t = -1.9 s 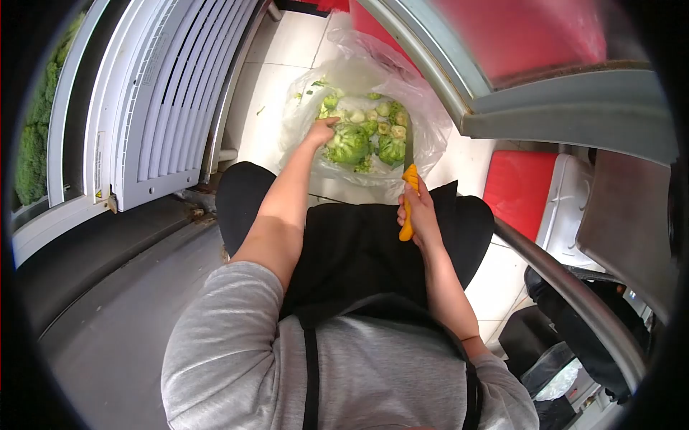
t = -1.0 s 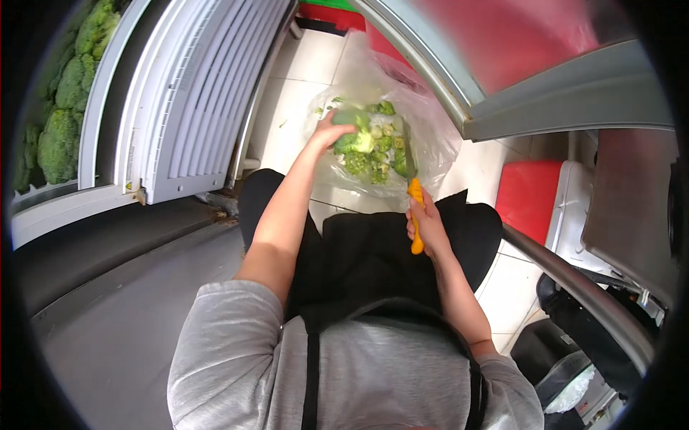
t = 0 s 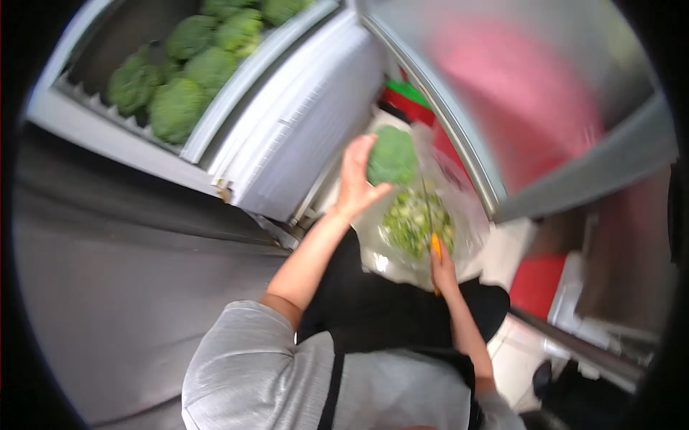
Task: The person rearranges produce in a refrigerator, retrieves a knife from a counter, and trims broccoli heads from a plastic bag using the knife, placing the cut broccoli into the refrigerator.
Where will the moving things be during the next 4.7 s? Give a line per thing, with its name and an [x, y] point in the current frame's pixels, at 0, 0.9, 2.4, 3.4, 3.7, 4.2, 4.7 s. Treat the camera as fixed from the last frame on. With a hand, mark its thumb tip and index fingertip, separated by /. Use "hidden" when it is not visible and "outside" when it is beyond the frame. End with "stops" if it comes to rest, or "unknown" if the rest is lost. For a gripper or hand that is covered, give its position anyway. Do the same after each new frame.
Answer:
knife with orange handle: [434, 236] [426, 247] [430, 247] [463, 258] [457, 261] [454, 257] [442, 257]
broccoli head: [392, 157] [150, 23] hidden hidden hidden hidden hidden
broccoli head: hidden hidden hidden hidden [442, 244] [421, 216] [417, 201]
left hand: [388, 183]/[370, 137] [163, 15]/[143, 11] outside [413, 142]/[408, 140] [439, 253]/[439, 249] [420, 202]/[411, 186] [411, 216]/[416, 189]
right hand: [433, 250]/[438, 239] [428, 261]/[436, 249] [431, 261]/[439, 250] [462, 259]/[457, 258] [457, 265]/[454, 263] [455, 263]/[451, 259] [445, 263]/[442, 259]

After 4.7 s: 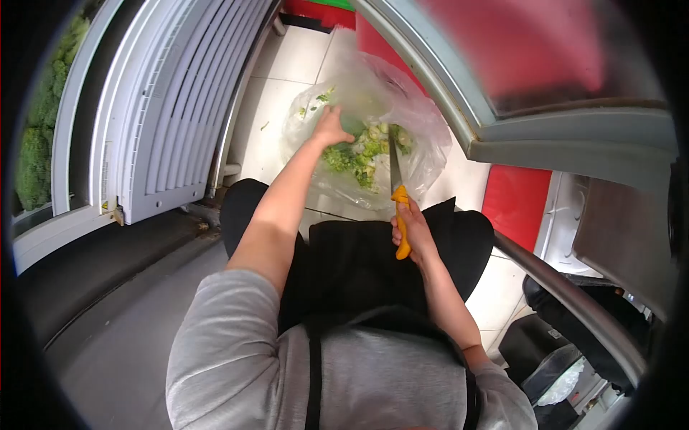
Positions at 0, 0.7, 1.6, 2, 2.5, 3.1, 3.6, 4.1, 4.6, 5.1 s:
knife with orange handle: [399, 193] [367, 190] [448, 180] [429, 194] [427, 193] [388, 170] [404, 142] [425, 175] [431, 168] [409, 195]
broccoli head: [351, 124] [317, 128] [356, 163] [348, 165] stops
broccoli head: hidden hidden hidden [404, 128] [397, 147] [321, 123] [328, 130] stops
broccoli head: hidden hidden hidden hidden hidden hidden hidden [356, 94] [385, 122] [345, 109]
left hand: [348, 143]/[347, 107] [315, 123]/[305, 115] [362, 155]/[350, 144] [404, 133]/[400, 117] [397, 143]/[388, 140] [311, 130]/[299, 129] [336, 141]/[310, 126] [371, 118]/[366, 100] [392, 146]/[393, 112] [343, 130]/[323, 92]
right hand: [404, 203]/[399, 196] [369, 213]/[375, 189] [450, 187]/[443, 180] [432, 210]/[429, 199] [430, 207]/[425, 197] [381, 220]/[392, 185] [398, 152]/[395, 150] [426, 186]/[424, 177] [430, 182]/[431, 171] [411, 218]/[414, 198]

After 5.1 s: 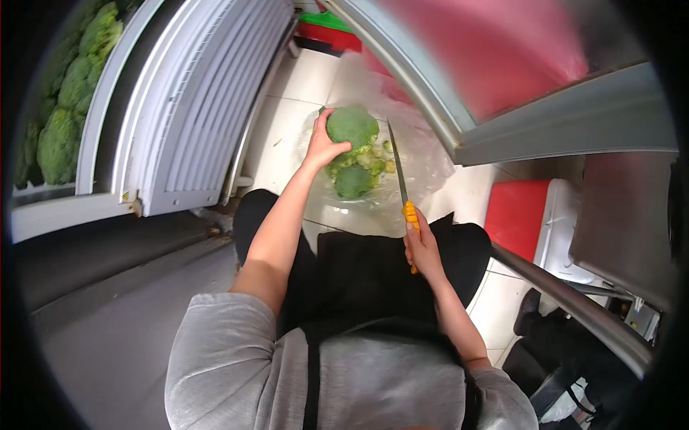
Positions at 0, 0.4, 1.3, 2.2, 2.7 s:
knife with orange handle: [407, 204] [395, 162] [421, 201] [431, 227] hidden
broccoli head: [352, 128] [314, 130] [380, 156] [382, 133] [382, 133]
left hand: [349, 146]/[332, 111] [294, 139]/[300, 134] [363, 169]/[380, 150] [321, 160]/[329, 151] outside/[332, 388]
right hand: [408, 226]/[412, 208] [385, 220]/[394, 184] [419, 210]/[417, 208] [439, 239]/[432, 240] unknown

